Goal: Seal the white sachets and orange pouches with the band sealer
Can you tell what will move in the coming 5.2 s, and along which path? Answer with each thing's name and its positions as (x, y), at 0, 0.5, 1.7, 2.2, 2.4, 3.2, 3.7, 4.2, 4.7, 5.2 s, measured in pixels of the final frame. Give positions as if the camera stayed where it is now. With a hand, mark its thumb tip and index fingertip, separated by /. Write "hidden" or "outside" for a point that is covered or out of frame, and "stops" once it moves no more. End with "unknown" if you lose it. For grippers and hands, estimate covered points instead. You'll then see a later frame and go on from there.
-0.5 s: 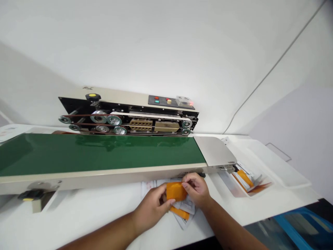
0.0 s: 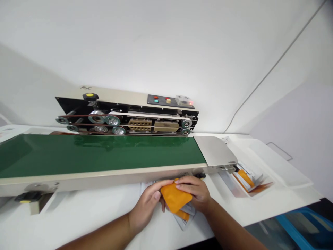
orange pouch: (175, 197) (173, 204) (175, 197) (175, 196) (173, 190) (176, 184) (169, 180) (176, 188) (202, 135) (187, 134)
left hand: (162, 191)/(174, 182) (169, 192)/(173, 189) (170, 194)/(171, 195) (171, 197)/(173, 190) (167, 190)/(168, 192) (171, 197)/(171, 183) (167, 188)/(169, 188) (172, 200)/(174, 194) (173, 203)/(175, 197) (174, 204)/(175, 201)
right hand: (182, 193)/(176, 187) (182, 197)/(173, 184) (178, 191)/(174, 187) (179, 195)/(177, 195) (177, 196)/(176, 188) (186, 181)/(183, 180) (182, 189)/(178, 175) (184, 188)/(181, 192) (209, 137)/(210, 138) (193, 134)/(193, 134)

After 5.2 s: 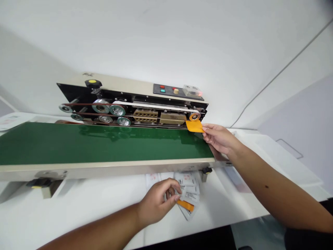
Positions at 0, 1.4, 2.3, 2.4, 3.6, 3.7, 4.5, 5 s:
orange pouch: (195, 126) (90, 116) (90, 116) (90, 116) hidden hidden hidden hidden
white printed sachet: hidden hidden (180, 178) (180, 177) (178, 185) (178, 185) (179, 187) (180, 188)
left hand: (180, 195)/(180, 192) (178, 210)/(190, 193) (179, 200)/(186, 198) (181, 198)/(186, 195) (169, 190)/(172, 182) (168, 190)/(169, 182) (176, 193)/(182, 183) (177, 196)/(184, 178)
right hand: (201, 127)/(201, 128) (190, 188)/(183, 185) (186, 188)/(180, 186) (186, 188)/(179, 185) (188, 183)/(185, 181) (188, 181)/(187, 180) (185, 186)/(181, 183) (185, 184)/(182, 181)

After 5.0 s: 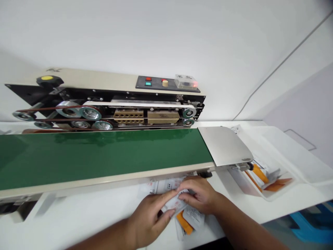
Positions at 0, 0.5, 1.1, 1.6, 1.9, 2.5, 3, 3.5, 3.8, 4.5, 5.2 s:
white printed sachet: (174, 203) (171, 197) (173, 206) (176, 203) (170, 198) (218, 125) (198, 122) outside stops
white printed sachet: hidden hidden hidden hidden hidden (190, 200) (190, 200) (190, 200) (190, 200) (178, 201) (176, 197)
left hand: (172, 211)/(179, 190) (161, 199)/(164, 188) (165, 206)/(178, 192) (175, 210)/(172, 205) (173, 208)/(168, 206) (174, 207)/(173, 203) (174, 208)/(174, 206) (177, 222)/(183, 211) (175, 243)/(187, 205) (171, 216)/(181, 193) (168, 197)/(171, 196)
right hand: (180, 197)/(177, 193) (181, 195)/(175, 188) (187, 200)/(180, 200) (187, 223)/(180, 196) (181, 204)/(180, 206) (224, 134)/(219, 128) (202, 131)/(201, 130) (212, 172)/(212, 161) (198, 190)/(190, 184) (184, 201)/(172, 197) (177, 208)/(168, 189)

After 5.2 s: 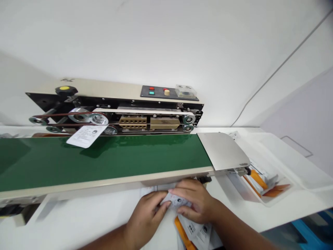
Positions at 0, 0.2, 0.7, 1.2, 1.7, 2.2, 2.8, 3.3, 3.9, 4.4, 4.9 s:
white printed sachet: (177, 201) (171, 198) (176, 207) (181, 212) (216, 136) (198, 130) (35, 135) stops
left hand: (169, 201)/(172, 201) (167, 201)/(169, 184) (168, 211)/(169, 210) (170, 213)/(167, 212) (170, 219)/(172, 208) (170, 219)/(174, 212) outside/(179, 200) (173, 246)/(187, 211) (184, 233)/(190, 231) (185, 243)/(189, 230) (184, 230)/(189, 231)
right hand: (178, 211)/(169, 192) (176, 201)/(167, 185) (175, 212)/(173, 194) (182, 214)/(181, 210) (225, 135)/(219, 128) (203, 133)/(200, 127) outside (205, 231)/(198, 218) (182, 225)/(188, 219) (180, 217)/(184, 217) (179, 214)/(180, 214)

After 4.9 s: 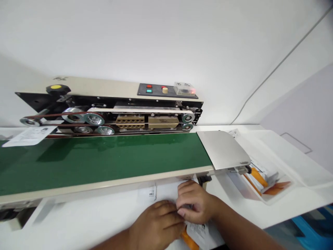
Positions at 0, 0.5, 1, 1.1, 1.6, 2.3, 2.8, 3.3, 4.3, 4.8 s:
white printed sachet: hidden hidden (174, 206) (174, 205) (182, 216) (203, 124) (186, 130) stops
orange pouch: (189, 240) (189, 240) (189, 240) (189, 240) (189, 240) (189, 240) (184, 224) (188, 224) (172, 206) (175, 215)
left hand: (184, 231)/(189, 232) (180, 219)/(184, 219) (166, 206)/(173, 207) (166, 206)/(172, 207) (167, 207)/(171, 211) (171, 221)/(173, 231) (178, 238)/(187, 217) (180, 228)/(184, 224) (169, 210)/(171, 188) (169, 212)/(172, 206)
right hand: (179, 214)/(180, 214) (178, 211)/(178, 213) (175, 212)/(166, 201) (174, 211)/(166, 201) (183, 210)/(186, 211) (209, 128)/(206, 120) (207, 131)/(207, 122) (188, 206)/(178, 201) (178, 200)/(167, 188) (174, 210)/(165, 191)

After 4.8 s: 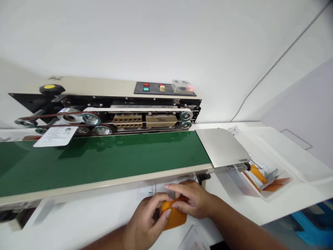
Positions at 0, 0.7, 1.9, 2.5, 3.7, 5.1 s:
orange pouch: (174, 214) (174, 217) (172, 215) (204, 180) (199, 135) (196, 132)
left hand: (168, 210)/(171, 205) (169, 210)/(169, 209) (168, 210)/(168, 205) (168, 220)/(169, 204) (172, 221)/(172, 218) (171, 217)/(171, 217)
right hand: (173, 208)/(164, 189) (173, 203)/(171, 205) (172, 208)/(174, 210) (211, 171)/(204, 162) (206, 133)/(210, 129) (199, 130)/(204, 127)

